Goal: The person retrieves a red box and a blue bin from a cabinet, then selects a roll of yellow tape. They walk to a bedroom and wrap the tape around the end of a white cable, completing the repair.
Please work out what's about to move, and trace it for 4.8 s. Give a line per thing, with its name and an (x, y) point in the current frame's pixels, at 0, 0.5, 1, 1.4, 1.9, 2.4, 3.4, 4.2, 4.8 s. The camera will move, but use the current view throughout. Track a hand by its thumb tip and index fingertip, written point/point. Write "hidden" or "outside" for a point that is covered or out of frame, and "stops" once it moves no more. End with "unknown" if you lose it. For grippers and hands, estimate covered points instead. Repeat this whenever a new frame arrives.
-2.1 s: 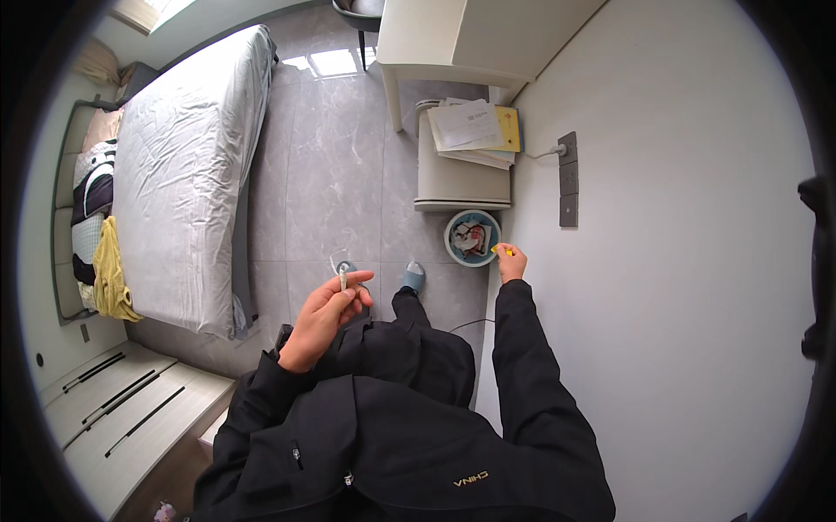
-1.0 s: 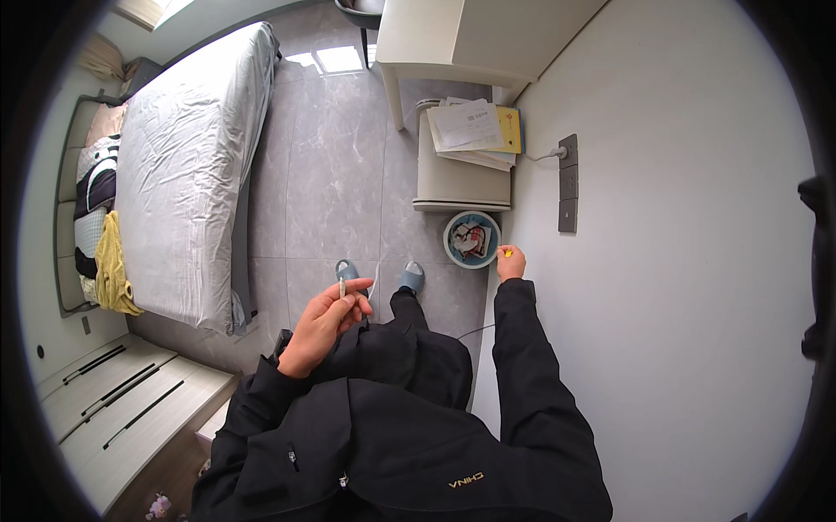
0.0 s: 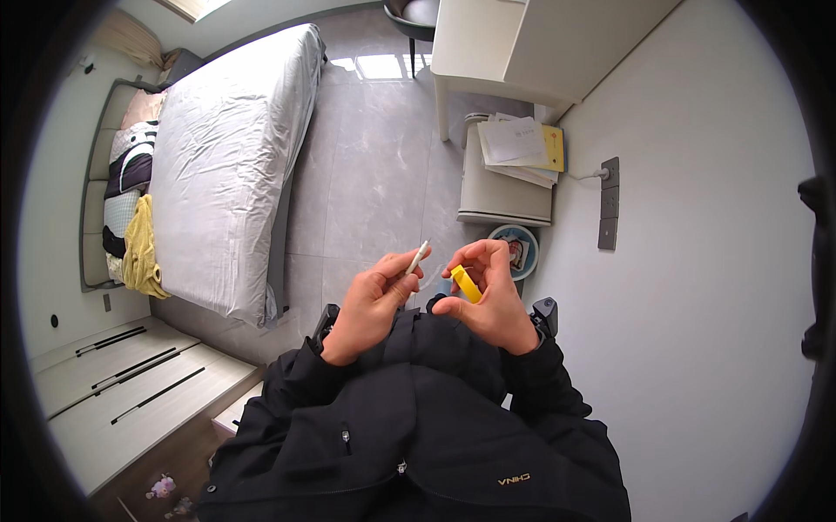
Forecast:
white cable: (417, 260) (403, 263) (387, 263) (386, 261) (390, 264) (390, 267) (382, 264) (379, 279) (358, 269)
roll of yellow tape: (466, 283) (411, 293) (386, 298) (383, 296) (388, 289) (404, 301) (395, 295) (384, 286) (370, 262)
left hand: (416, 278)/(425, 251) (391, 289)/(396, 266) (375, 296)/(382, 267) (367, 287)/(379, 266) (367, 287)/(384, 267) (378, 295)/(387, 277) (370, 295)/(378, 270) (360, 289)/(364, 278) (362, 288)/(363, 276)
right hand: (436, 307)/(467, 255) (420, 292)/(427, 271) (393, 296)/(402, 277) (391, 295)/(401, 277) (385, 291)/(387, 264) (396, 292)/(393, 275) (384, 289)/(383, 277) (371, 290)/(358, 269) (385, 284)/(386, 274)

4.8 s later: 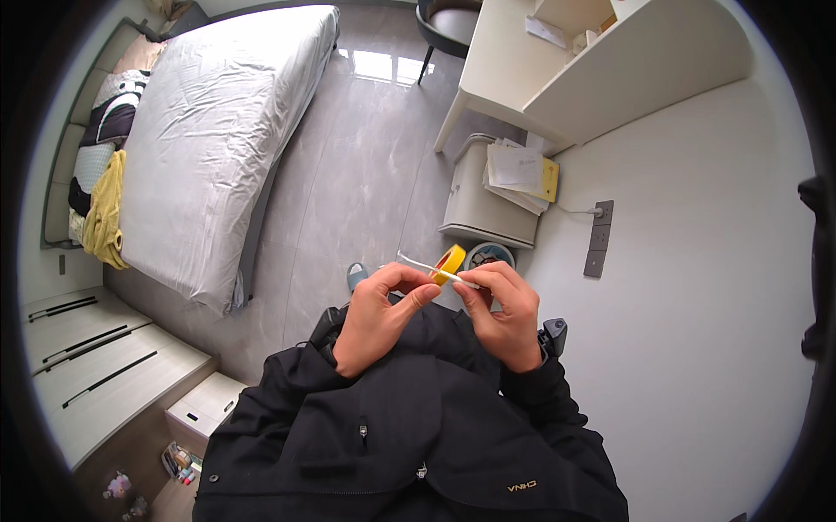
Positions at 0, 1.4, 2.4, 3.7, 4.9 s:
white cable: (431, 269) (395, 272) (394, 286) (368, 318) (366, 308)
roll of yellow tape: (448, 264) (401, 306) (424, 314) (383, 338) (382, 329)
left hand: (433, 288)/(429, 276) (379, 296)/(383, 289) (397, 312)/(394, 314) (369, 338)/(378, 347) (369, 333)/(383, 338)
right hand: (460, 286)/(465, 277) (410, 313)/(398, 299) (432, 313)/(404, 305) (388, 335)/(375, 336) (374, 320)/(373, 325)

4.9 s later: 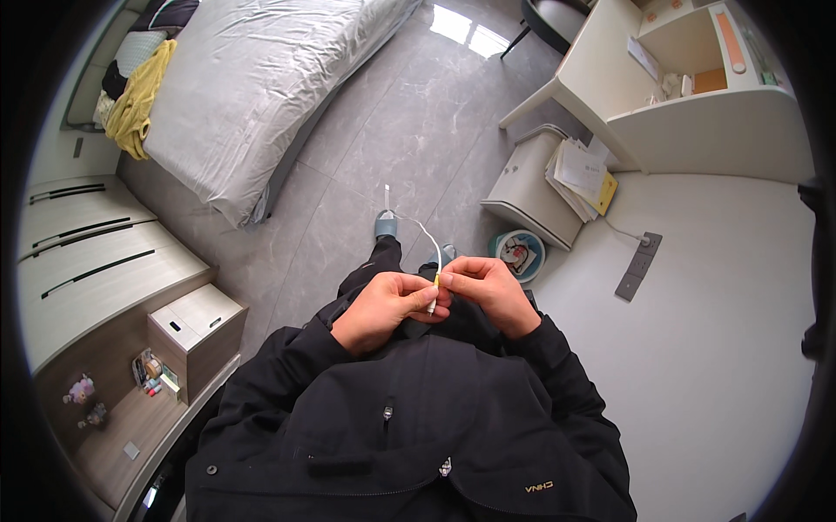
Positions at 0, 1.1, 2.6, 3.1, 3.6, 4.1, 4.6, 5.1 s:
white cable: (439, 261) (475, 259) (448, 262) (448, 255) (455, 256) (447, 259) (446, 245) (446, 243)
roll of yellow tape: (451, 287) (470, 283) (473, 287) (472, 288) (469, 284) (460, 288) (450, 279) (453, 276)
left hand: (436, 288)/(445, 297) (459, 305)/(442, 276) (443, 281)/(446, 288) (454, 284)/(446, 290) (436, 275)/(443, 292) (431, 282)/(432, 289) (435, 277)/(433, 280) (432, 272)/(441, 284)
right hand: (447, 276)/(439, 281) (461, 261)/(450, 268) (470, 277)/(455, 284) (461, 270)/(452, 281) (460, 264)/(449, 277) (451, 273)/(440, 279) (444, 262)/(436, 269) (449, 263)/(439, 269)

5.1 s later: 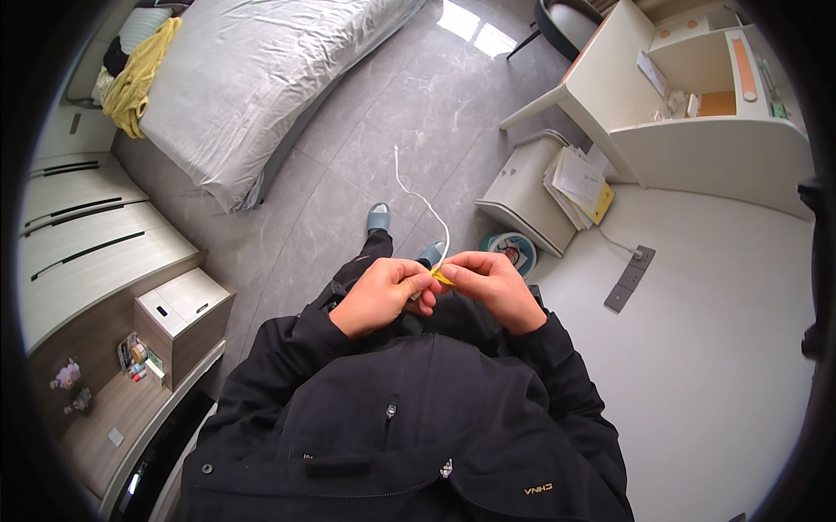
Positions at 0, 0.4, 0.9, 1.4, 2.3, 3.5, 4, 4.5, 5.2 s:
white cable: (445, 248) (443, 255) (448, 254) (461, 241) (450, 260) (445, 253) (455, 264) (461, 253) (462, 250)
roll of yellow tape: (451, 282) (454, 286) (452, 285) (453, 277) (460, 289) (456, 292) (460, 295) (463, 294) (462, 275)
left hand: (430, 276)/(437, 289) (428, 275)/(435, 283) (440, 282)/(434, 286) (440, 278)/(444, 287) (433, 284)/(433, 281) (421, 275)/(420, 281) (434, 285)/(427, 287) (432, 285)/(441, 300) (440, 276)/(448, 294)
right hand: (448, 270)/(437, 274) (449, 274)/(438, 278) (447, 271)/(439, 279) (453, 264)/(443, 270) (450, 271)/(440, 280) (455, 278)/(441, 285) (458, 282)/(442, 285) (463, 282)/(447, 283) (463, 276)/(449, 271)

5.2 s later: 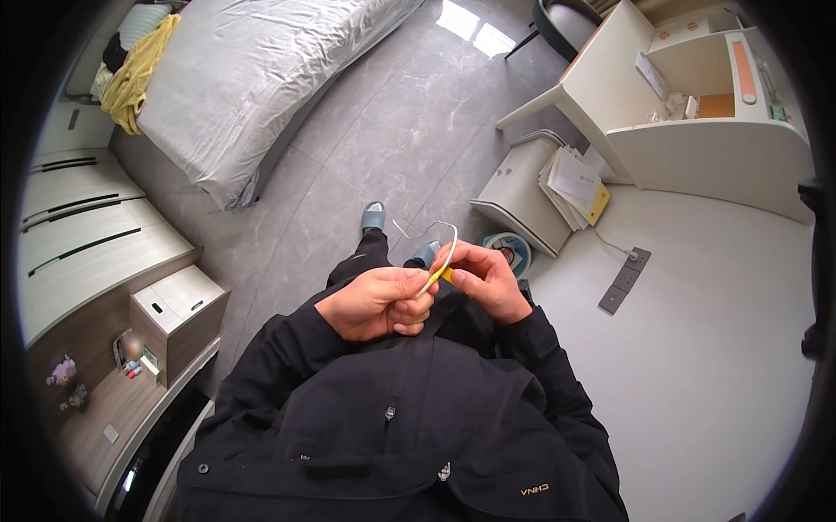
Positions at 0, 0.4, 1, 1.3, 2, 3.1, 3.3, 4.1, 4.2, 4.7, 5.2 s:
roll of yellow tape: (451, 275) (443, 274) (461, 297) (464, 298) (467, 291) (460, 289) (460, 291) (457, 292) (457, 292) (451, 285) (466, 287)
left hand: (427, 276)/(436, 295) (411, 263)/(418, 286) (416, 271)/(422, 290) (423, 278)/(425, 285) (431, 271)/(439, 286) (428, 273)/(426, 287) (427, 268)/(430, 279) (430, 278)/(431, 280) (430, 282)/(432, 282) (436, 280)/(425, 280) (441, 275)/(442, 273)
right hand: (452, 277)/(438, 271) (450, 274)/(432, 263) (457, 281)/(435, 277) (461, 281)/(438, 277) (469, 278)/(447, 274) (459, 274)/(440, 268) (458, 276)/(439, 269) (458, 281)/(440, 273) (457, 283)/(441, 273) (457, 284)/(442, 275) (466, 278)/(451, 268)

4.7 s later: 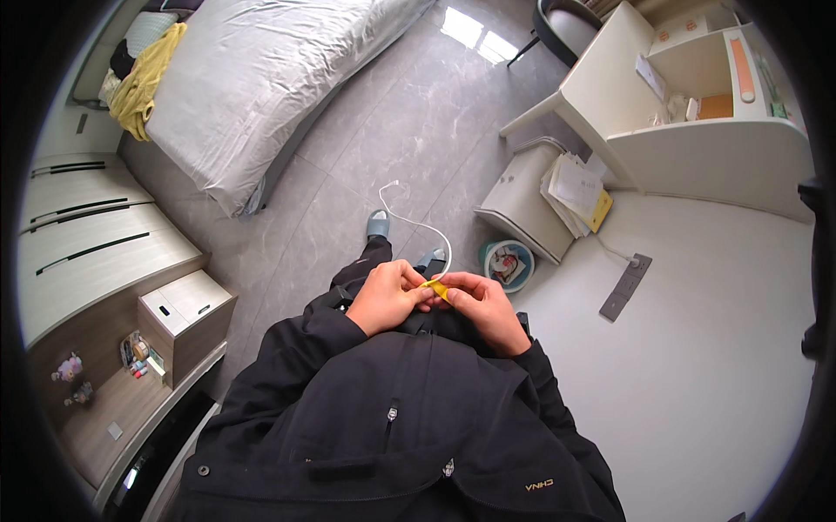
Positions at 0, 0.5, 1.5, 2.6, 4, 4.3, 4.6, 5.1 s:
white cable: (448, 257) (455, 262) (460, 259) (441, 258) (457, 247) (452, 241) (455, 237) (438, 258)
roll of yellow tape: (444, 292) (459, 294) (453, 298) (470, 298) (478, 279) (486, 275) (488, 255) (492, 253)
left hand: (430, 287)/(420, 287) (434, 283)/(436, 280) (439, 280)/(438, 283) (443, 285)/(442, 279) (449, 264)/(458, 260) (448, 258)/(459, 258) (441, 243)/(455, 240) (450, 249)/(458, 233)
right hand: (449, 291)/(436, 282) (458, 285)/(444, 276) (451, 297)/(454, 271) (454, 301)/(452, 288) (459, 283)/(461, 267) (469, 273)/(471, 255) (493, 248)/(479, 251) (508, 248)/(481, 250)

